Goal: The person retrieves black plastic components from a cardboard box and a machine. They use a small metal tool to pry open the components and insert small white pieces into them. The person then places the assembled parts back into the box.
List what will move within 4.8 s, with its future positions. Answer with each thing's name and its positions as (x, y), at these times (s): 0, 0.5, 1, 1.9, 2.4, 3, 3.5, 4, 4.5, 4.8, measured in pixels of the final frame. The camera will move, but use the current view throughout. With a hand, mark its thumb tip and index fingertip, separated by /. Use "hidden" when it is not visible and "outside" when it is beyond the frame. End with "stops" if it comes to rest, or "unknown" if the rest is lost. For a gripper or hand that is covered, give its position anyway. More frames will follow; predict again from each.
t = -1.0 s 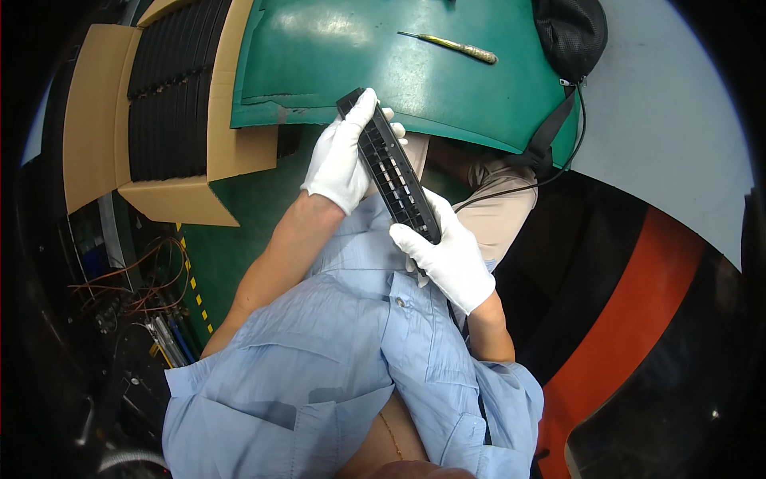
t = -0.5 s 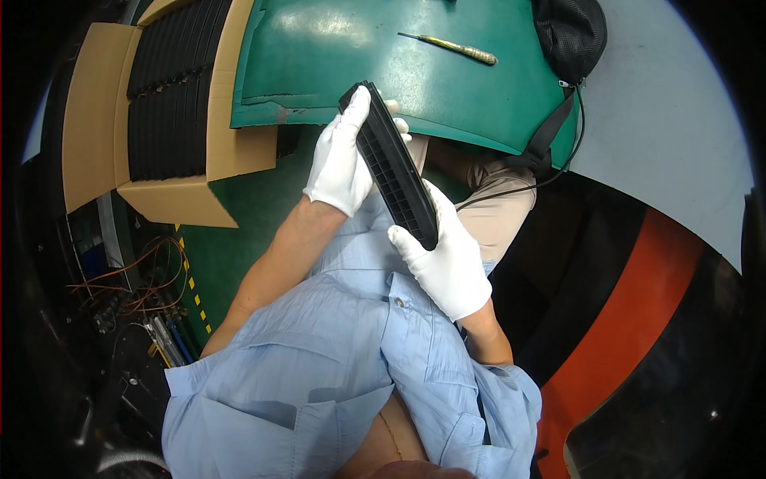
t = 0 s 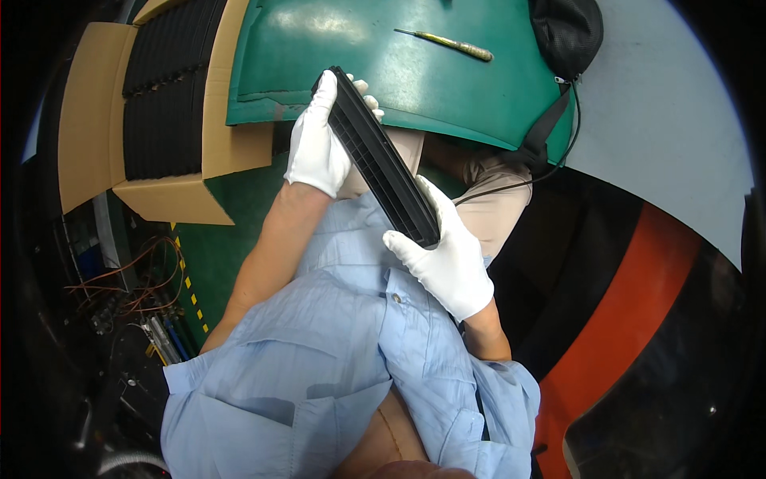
long black plastic vent component: (379, 158) (377, 158) (375, 156) (355, 118) (204, 74) (108, 103) (118, 142) (123, 144) stops
left hand: (323, 75)/(350, 80) (326, 78)/(348, 87) (331, 80)/(350, 90) (330, 83)/(341, 87) (237, 115)/(222, 103) (126, 151)/(125, 152) (138, 143)/(135, 142) (138, 141)/(130, 146) stops
right hand: (390, 239)/(425, 184) (391, 235)/(420, 182) (390, 232)/(403, 190) (376, 182)/(389, 146) (212, 97)/(174, 94) (113, 72)/(107, 75) (121, 115)/(111, 120) (124, 117)/(116, 126) (125, 128)/(116, 134) (129, 131)/(126, 133)

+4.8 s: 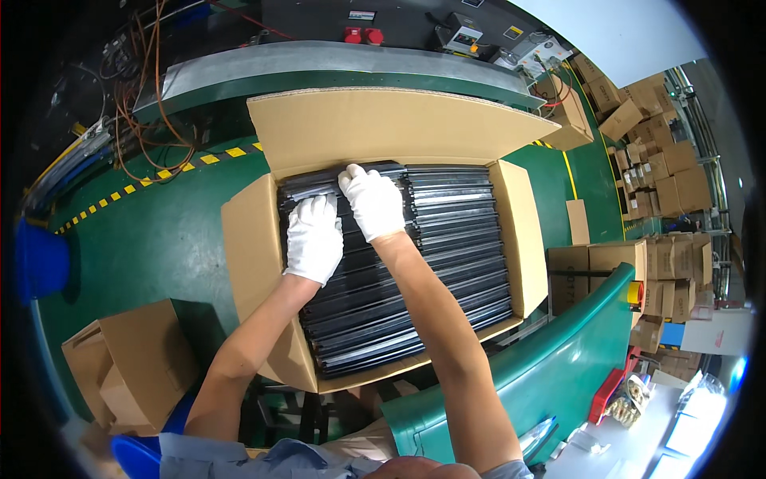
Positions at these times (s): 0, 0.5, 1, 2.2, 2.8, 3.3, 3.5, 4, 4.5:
left hand: (337, 221)/(331, 197) (323, 192)/(340, 165) (321, 191)/(343, 167) (354, 190)/(373, 162) (356, 194)/(372, 167) (356, 202)/(355, 174) (358, 205)/(351, 175) (371, 211)/(368, 172) (403, 269)/(412, 230)
right hand: (354, 190)/(350, 179) (392, 190)/(389, 179) (392, 188)/(394, 180) (398, 186)/(394, 177) (407, 184)/(407, 165) (388, 186)/(394, 170) (388, 194)/(395, 172) (407, 218)/(413, 198) (500, 368)/(498, 356)

